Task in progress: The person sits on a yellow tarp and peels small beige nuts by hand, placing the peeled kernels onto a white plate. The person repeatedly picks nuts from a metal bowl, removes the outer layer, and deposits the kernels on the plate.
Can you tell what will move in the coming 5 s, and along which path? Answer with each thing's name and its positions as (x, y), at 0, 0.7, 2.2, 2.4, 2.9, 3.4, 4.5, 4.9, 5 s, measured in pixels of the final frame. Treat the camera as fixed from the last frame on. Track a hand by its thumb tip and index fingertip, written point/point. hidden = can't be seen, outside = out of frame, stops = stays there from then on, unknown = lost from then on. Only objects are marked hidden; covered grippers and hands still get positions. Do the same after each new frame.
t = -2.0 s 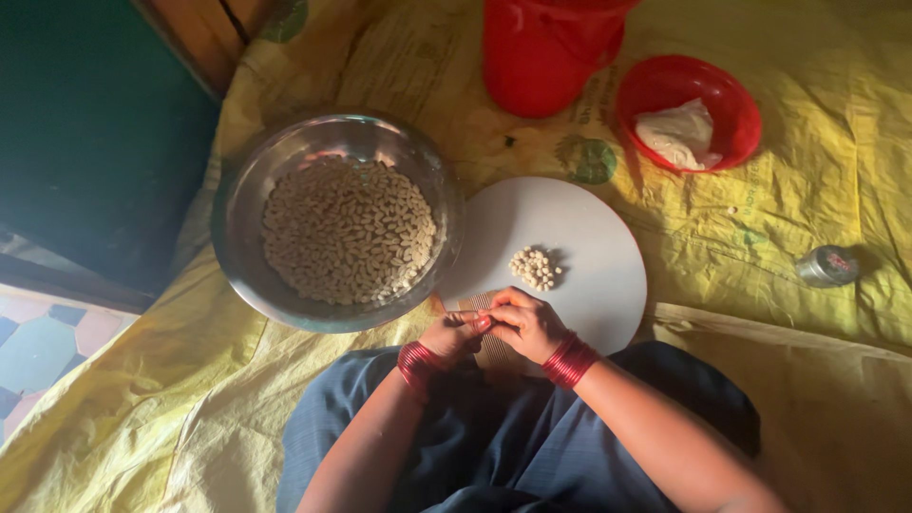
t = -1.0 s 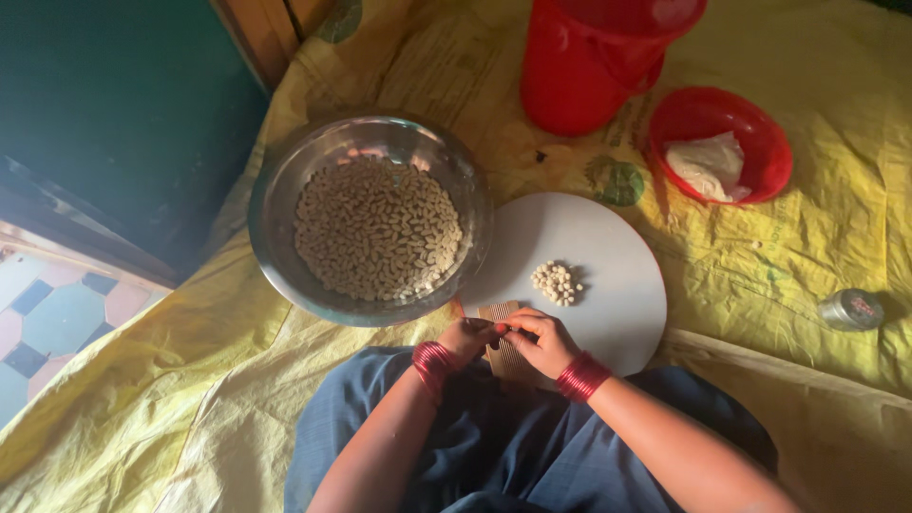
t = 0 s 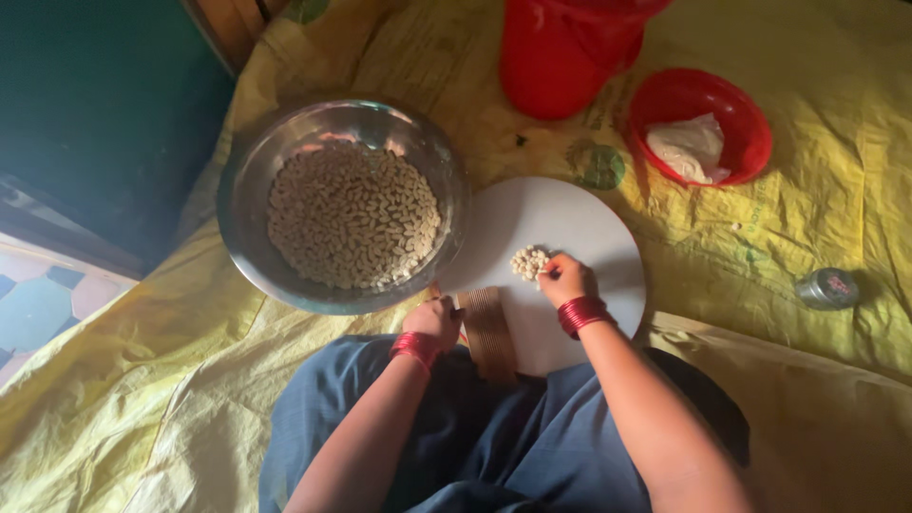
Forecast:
small beige piece: (546, 274) (507, 297) hidden hidden (491, 302) (496, 283) stops
small beige piece: hidden hidden hidden hidden hidden hidden (513, 302) (494, 304) (493, 304)
left hand: (463, 310)/(451, 306) (481, 330)/(470, 293) (495, 347)/(470, 293) (490, 348)/(470, 293) (489, 347)/(465, 291) (488, 348)/(465, 290) (492, 350)/(467, 298) stops
right hand: (541, 274)/(547, 271) (509, 299)/(510, 296) (508, 309)/(518, 298) (498, 300)/(517, 299) (501, 311)/(504, 312) (518, 297)/(514, 291) (505, 310)/(514, 309) (500, 293)/(508, 303) (505, 297)/(505, 302)

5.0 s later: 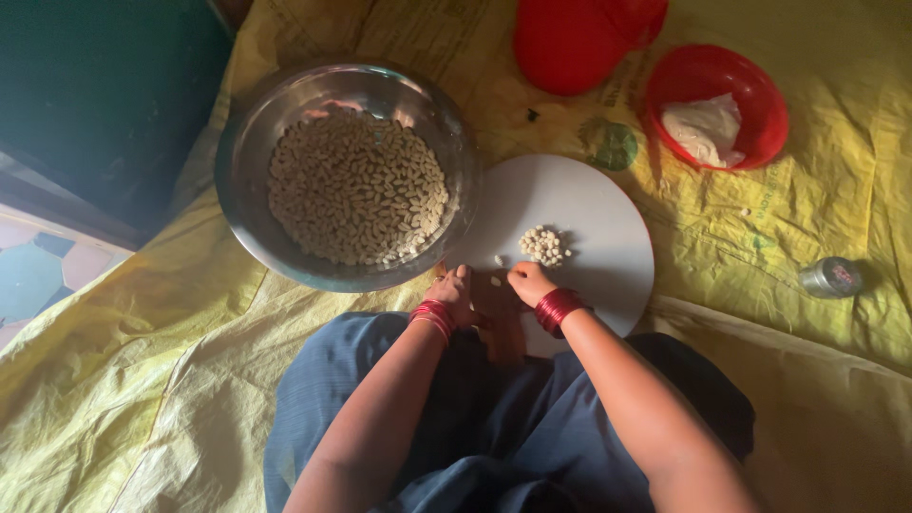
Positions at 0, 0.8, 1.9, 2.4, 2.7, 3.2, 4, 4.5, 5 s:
small beige piece: (494, 281) (481, 247) stops
small beige piece: hidden hidden (556, 271) (503, 289) (502, 288) (499, 285) (496, 281) (484, 253) (484, 253)
right hand: (507, 274)/(506, 279) (523, 270)/(502, 249) (556, 279)/(564, 274) (504, 292)/(507, 284) (500, 295)/(502, 284) (505, 291)/(508, 271) (511, 293)/(508, 288) (567, 253)/(566, 251) (536, 281)/(540, 277)

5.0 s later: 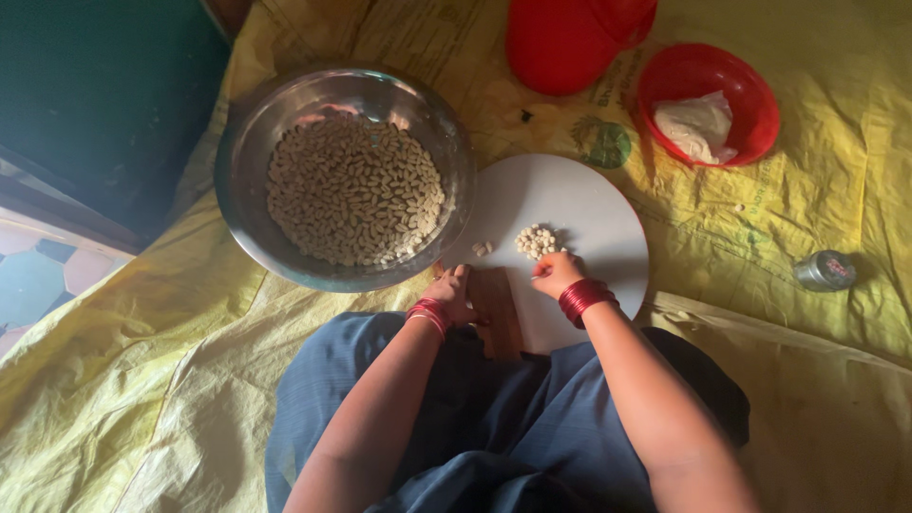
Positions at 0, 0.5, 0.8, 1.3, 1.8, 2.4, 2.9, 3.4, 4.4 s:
small beige piece: (537, 274) (507, 286) (512, 277) (490, 288) (488, 255) hidden hidden hidden hidden
small beige piece: hidden hidden hidden hidden hidden hidden (550, 268) (510, 278) (494, 285)
right hand: (533, 280)/(537, 276) (503, 297)/(506, 286) (504, 285)/(510, 281) (508, 296)/(503, 290) (549, 249)/(542, 244) (554, 264)/(556, 260) (551, 279)/(557, 268) (511, 283)/(510, 275) (505, 276)/(507, 284)

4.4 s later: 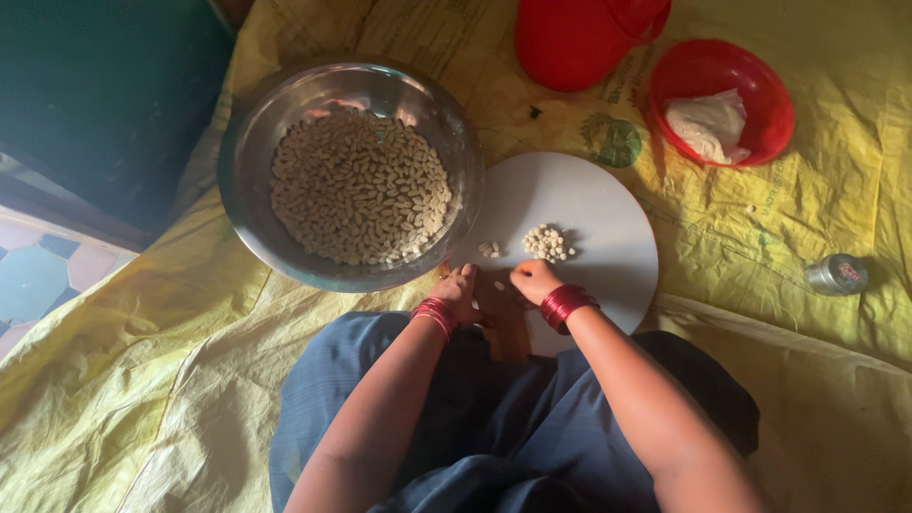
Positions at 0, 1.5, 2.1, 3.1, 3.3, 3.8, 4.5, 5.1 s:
small beige piece: hidden (504, 292) (516, 276) (493, 262) (489, 261) hidden hidden hidden
right hand: (510, 276)/(511, 284) (507, 298)/(508, 289) (507, 285)/(514, 280) (523, 273)/(505, 266) (515, 275)/(496, 266) (550, 241)/(550, 231) (548, 271)/(538, 252) (542, 276)/(546, 266)

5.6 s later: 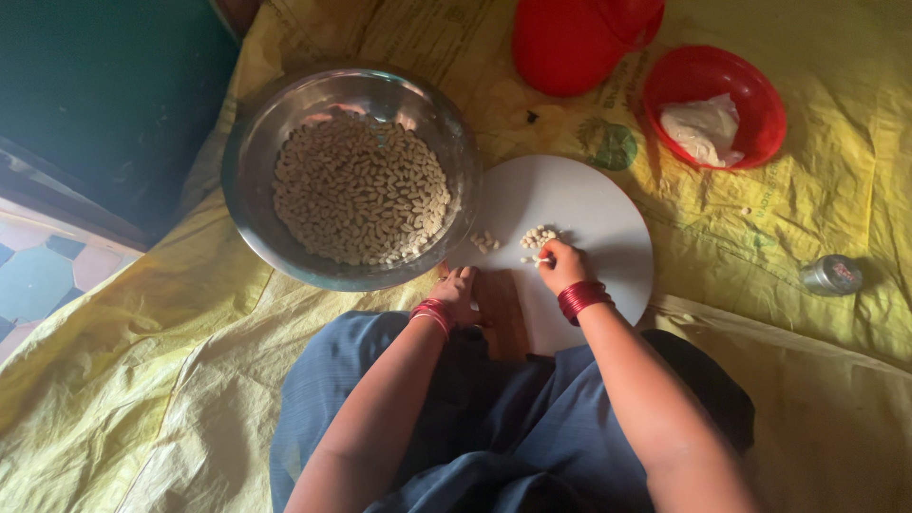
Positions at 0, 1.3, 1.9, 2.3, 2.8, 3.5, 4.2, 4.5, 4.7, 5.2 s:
small beige piece: (539, 261) (510, 290) (518, 276) (498, 284) (502, 258) hidden hidden hidden hidden hidden
small beige piece: hidden hidden hidden hidden hidden (528, 261) (517, 283) (511, 279) (500, 286) hidden
right hand: (540, 263)/(543, 257) (505, 304)/(508, 292) (507, 285)/(516, 276) (505, 270)/(511, 278) (534, 262)/(518, 249) (530, 268)/(531, 263) (509, 298)/(518, 289) (504, 281)/(516, 282) (509, 272)/(516, 280) (538, 252)/(531, 246)

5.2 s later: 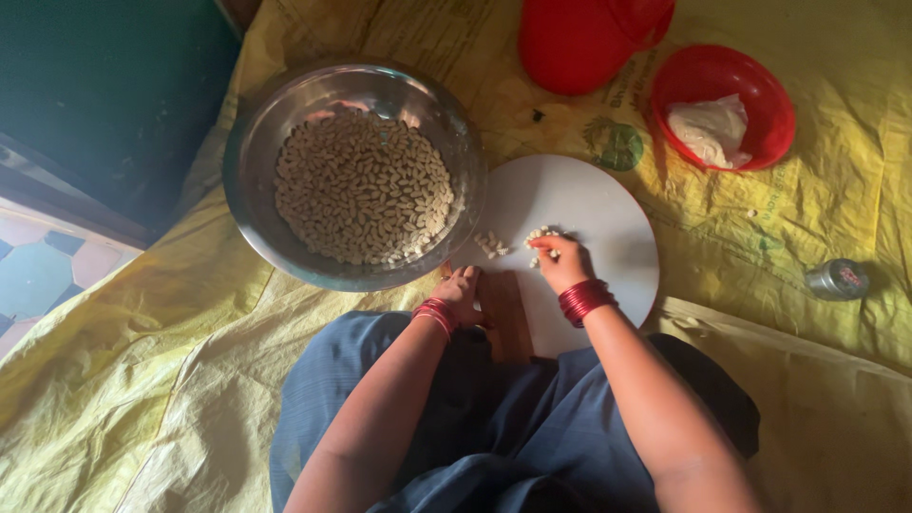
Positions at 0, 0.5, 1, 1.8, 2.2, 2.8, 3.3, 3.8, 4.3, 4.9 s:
small beige piece: hidden (540, 270) (507, 285) (517, 277) (502, 284) hidden hidden hidden hidden hidden
small beige piece: hidden hidden hidden hidden hidden hidden (533, 261) (510, 289) (512, 284) (522, 279)
right hand: (541, 251)/(533, 244) (536, 274)/(541, 266) (507, 290)/(506, 282) (509, 284)/(516, 279) (519, 280)/(515, 282) (556, 255)/(555, 249) (533, 265)/(535, 261) (505, 297)/(508, 287) (503, 293)/(507, 286) (511, 287)/(517, 284)

